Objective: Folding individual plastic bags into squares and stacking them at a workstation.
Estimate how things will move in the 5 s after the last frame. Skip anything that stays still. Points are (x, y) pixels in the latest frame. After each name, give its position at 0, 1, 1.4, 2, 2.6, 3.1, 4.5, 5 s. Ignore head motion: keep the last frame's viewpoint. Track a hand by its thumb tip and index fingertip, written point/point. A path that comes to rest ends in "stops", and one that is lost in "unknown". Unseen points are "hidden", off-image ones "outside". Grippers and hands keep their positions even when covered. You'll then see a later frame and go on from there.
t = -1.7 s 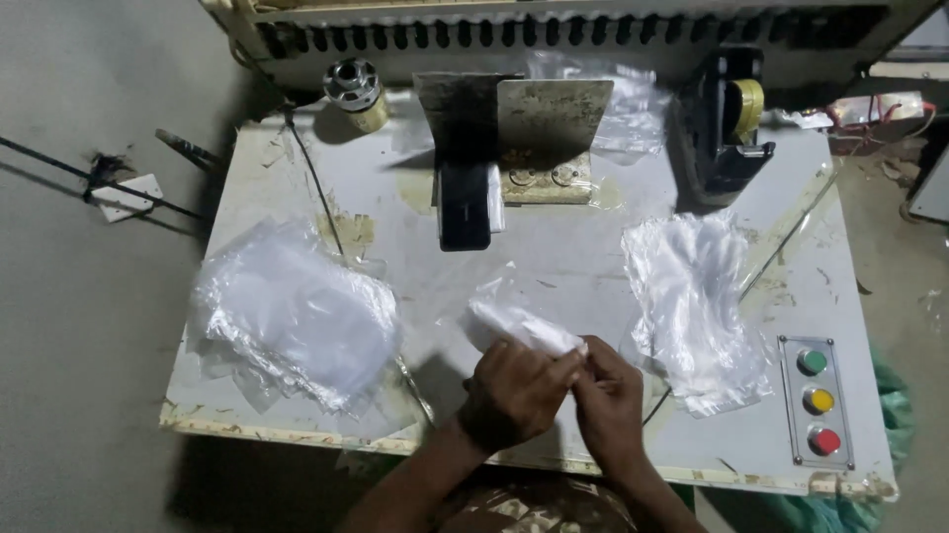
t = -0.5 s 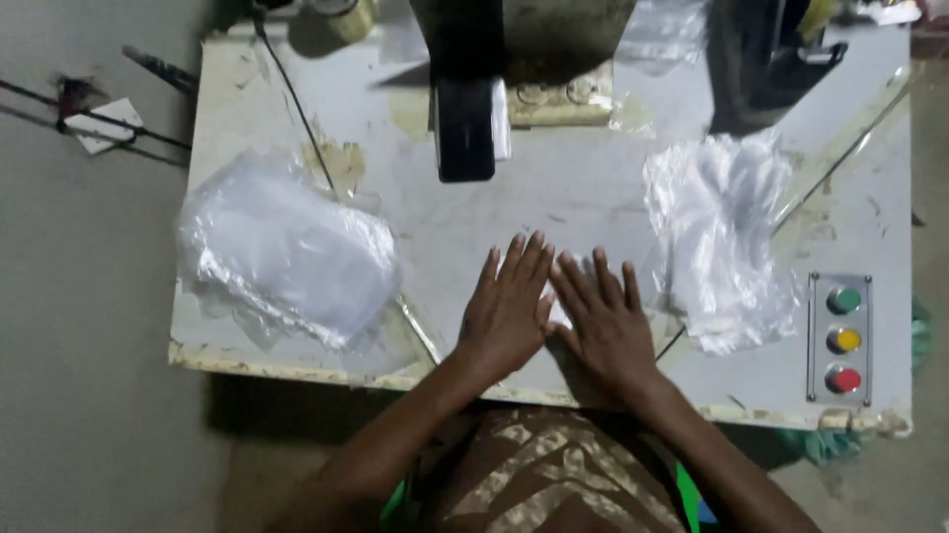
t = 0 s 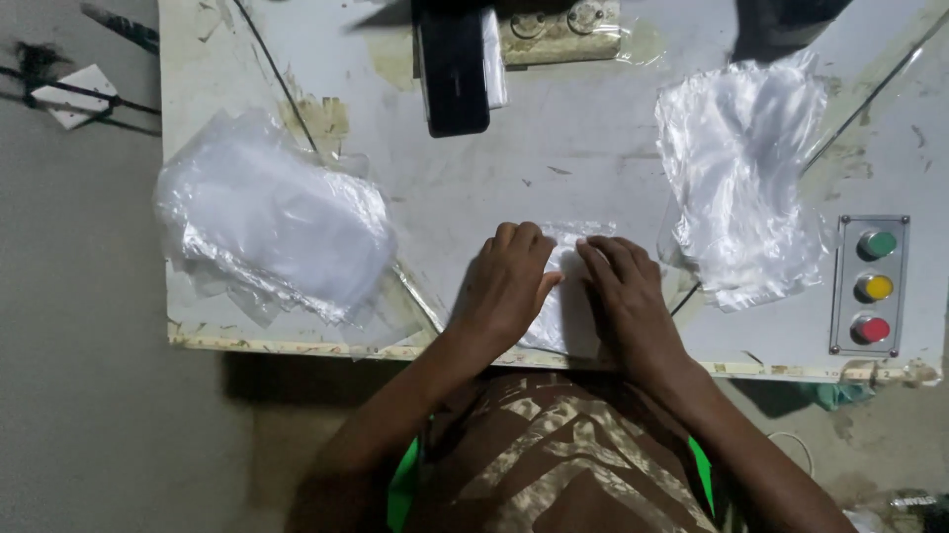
folded plastic bag bundle: (566, 290) (558, 179) (568, 239) (597, 219) (690, 212) stops
stack of shiny plastic bags: (741, 181) (741, 181) (741, 181) (741, 181) (718, 194) (719, 232) (525, 405) (595, 271)
left hand: (559, 283)/(550, 244) (521, 228)/(565, 190) (547, 286)/(588, 258) (613, 269)/(634, 255) (684, 190)/(647, 177) (637, 284)/(639, 244) (467, 428)/(480, 382) (511, 311)/(480, 250)
right hand: (585, 286)/(580, 246) outside outside (641, 259)/(646, 242) (714, 189)/(777, 181) (563, 238)/(561, 171) (543, 364)/(507, 366) (583, 300)/(586, 274)

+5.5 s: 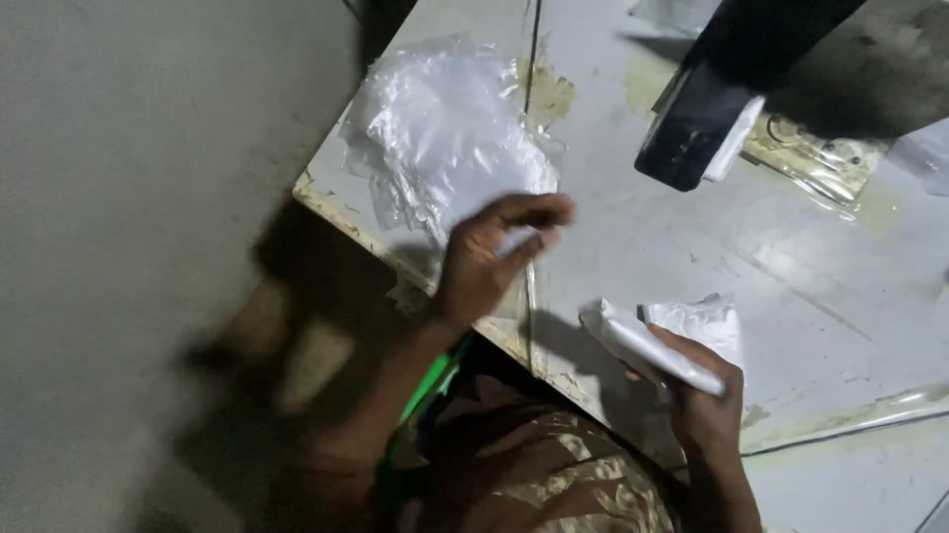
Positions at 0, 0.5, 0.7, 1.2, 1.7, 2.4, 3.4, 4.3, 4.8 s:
stack of shiny plastic bags: (652, 349) (656, 329) (609, 368) (759, 330) (690, 320) (667, 320) (634, 407) (738, 316) (768, 326)
single clear plastic bag: hidden (529, 251) (596, 313) (718, 361) (712, 343) hidden hidden hidden hidden
left hand: (551, 232)/(560, 200) (542, 243)/(552, 251) (599, 334)/(615, 324) (722, 379)/(749, 345) (729, 424)/(786, 431) (664, 348)/(696, 297) (635, 383)/(641, 373) (690, 334)/(751, 333) (740, 357)/(775, 348)
right hand: (658, 354)/(652, 327) (653, 345)/(650, 317) (621, 370)/(604, 338) (734, 362)/(761, 321) (723, 358)/(710, 374) (632, 351)/(678, 302) (667, 417)/(658, 385) outside outside

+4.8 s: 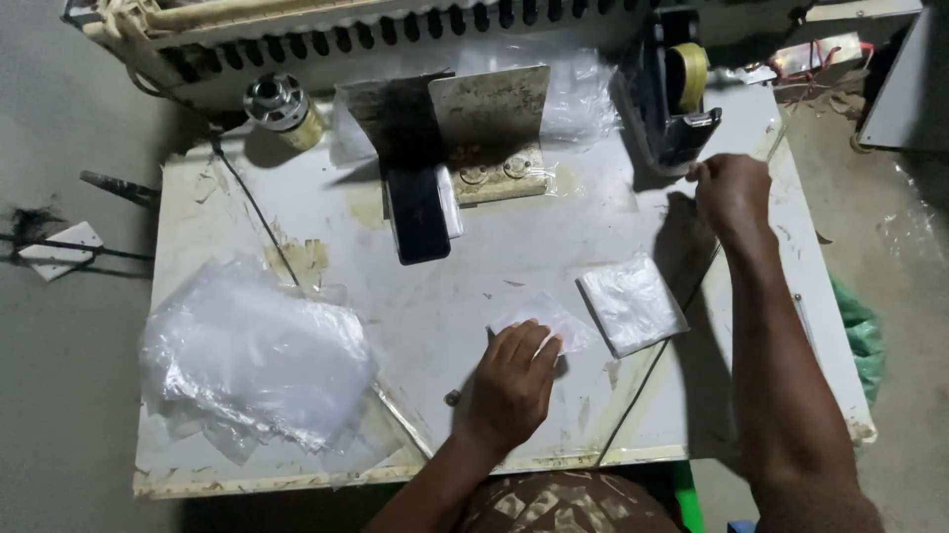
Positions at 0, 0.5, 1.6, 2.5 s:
folded plastic bag bundle: (632, 303) (632, 303) outside hidden
stack of shiny plastic bags: (537, 329) (570, 337) outside hidden
left hand: (546, 359)/(558, 336) (583, 356)/(597, 339) (511, 303)/(524, 331) (512, 270)/(519, 263)
right hand: (696, 157)/(689, 173) (603, 356)/(618, 348) outside (700, 232)/(705, 208)

